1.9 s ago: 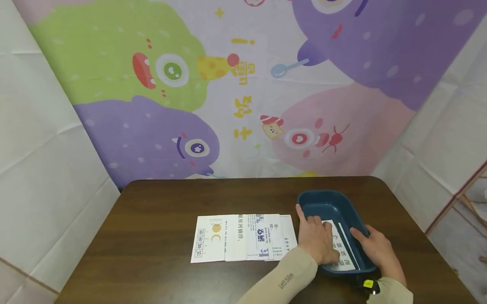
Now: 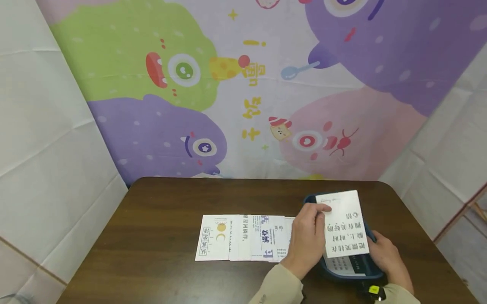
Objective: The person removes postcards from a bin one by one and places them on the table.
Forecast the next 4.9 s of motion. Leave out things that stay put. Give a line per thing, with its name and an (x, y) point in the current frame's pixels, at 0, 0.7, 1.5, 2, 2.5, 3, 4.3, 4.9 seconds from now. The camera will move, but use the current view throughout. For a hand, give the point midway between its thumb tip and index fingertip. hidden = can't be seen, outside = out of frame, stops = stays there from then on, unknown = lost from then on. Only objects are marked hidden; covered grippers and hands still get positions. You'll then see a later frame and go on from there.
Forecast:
white postcard with large Chinese text: (342, 224) (206, 227) (201, 239) (201, 238) (201, 234) (204, 237) stops
left hand: (319, 208) (196, 207) (192, 221) (193, 227) (192, 223) (193, 220) (222, 216) (221, 214)

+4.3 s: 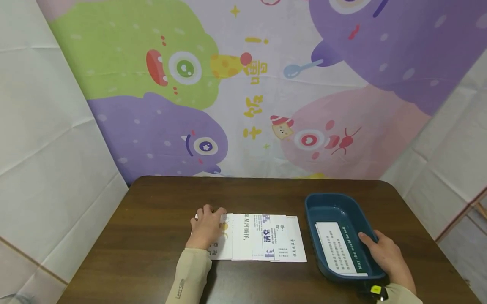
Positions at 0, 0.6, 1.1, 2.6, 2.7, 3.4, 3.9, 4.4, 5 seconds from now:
left hand: (223, 215) (222, 214) (222, 213) (230, 208) (246, 208) (340, 235) (338, 247) (336, 241) (336, 236)

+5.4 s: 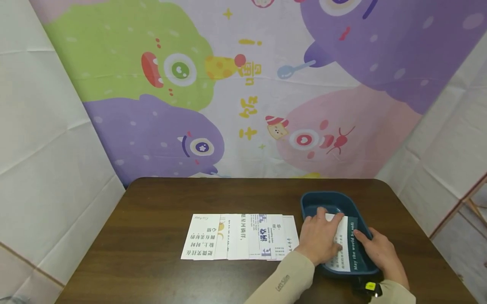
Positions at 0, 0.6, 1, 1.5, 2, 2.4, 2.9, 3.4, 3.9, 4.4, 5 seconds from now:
white postcard with green stripe: (341, 242) (329, 212) (272, 203) (191, 227) (187, 235) (189, 238) stops
left hand: (335, 225) (308, 194) (251, 187) (184, 209) (184, 226) (184, 229) (184, 230) (187, 226) (188, 226) (188, 226) (199, 222)

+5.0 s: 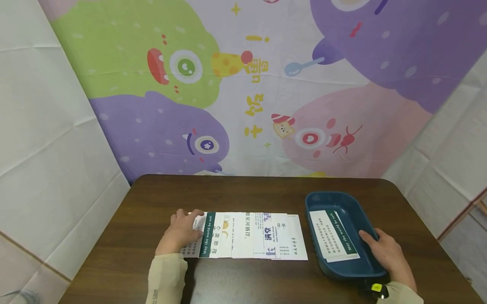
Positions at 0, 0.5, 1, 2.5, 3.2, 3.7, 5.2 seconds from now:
left hand: (203, 220) (218, 219) (222, 218) (222, 214) (209, 220) (209, 221) (218, 215)

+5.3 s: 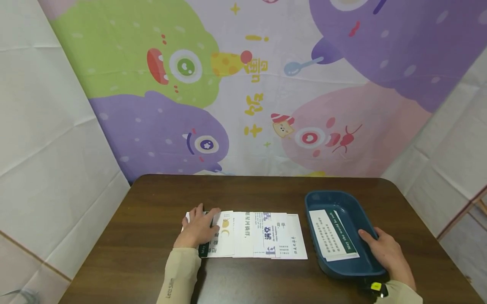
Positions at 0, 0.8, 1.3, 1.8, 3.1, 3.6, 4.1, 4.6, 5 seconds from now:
white postcard with green stripe: (194, 234) (194, 234) (209, 235) stops
white postcard with green stripe: (333, 233) (333, 233) (333, 233) (334, 232) (340, 230) (338, 217) (234, 206) (184, 232) (186, 233)
left hand: (219, 215) (223, 214) (259, 211) (337, 233) (343, 231) (320, 210) (222, 196) (173, 217) (179, 224)

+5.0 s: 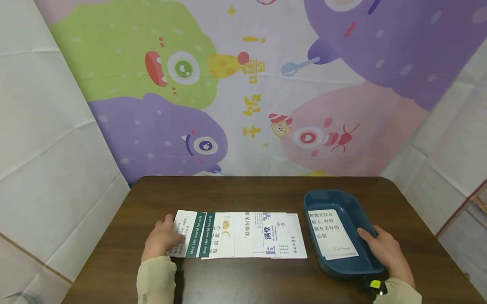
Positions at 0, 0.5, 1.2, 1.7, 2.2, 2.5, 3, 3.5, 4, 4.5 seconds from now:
white postcard with large Chinese text: (333, 234) (333, 234) (333, 234) (333, 234) (333, 234) (333, 234) (333, 234) (335, 235) (340, 241) (342, 246)
left hand: (179, 224) (180, 226) (180, 226) (180, 226) (180, 226) (183, 219) (314, 248) (334, 231) (332, 237) (333, 235)

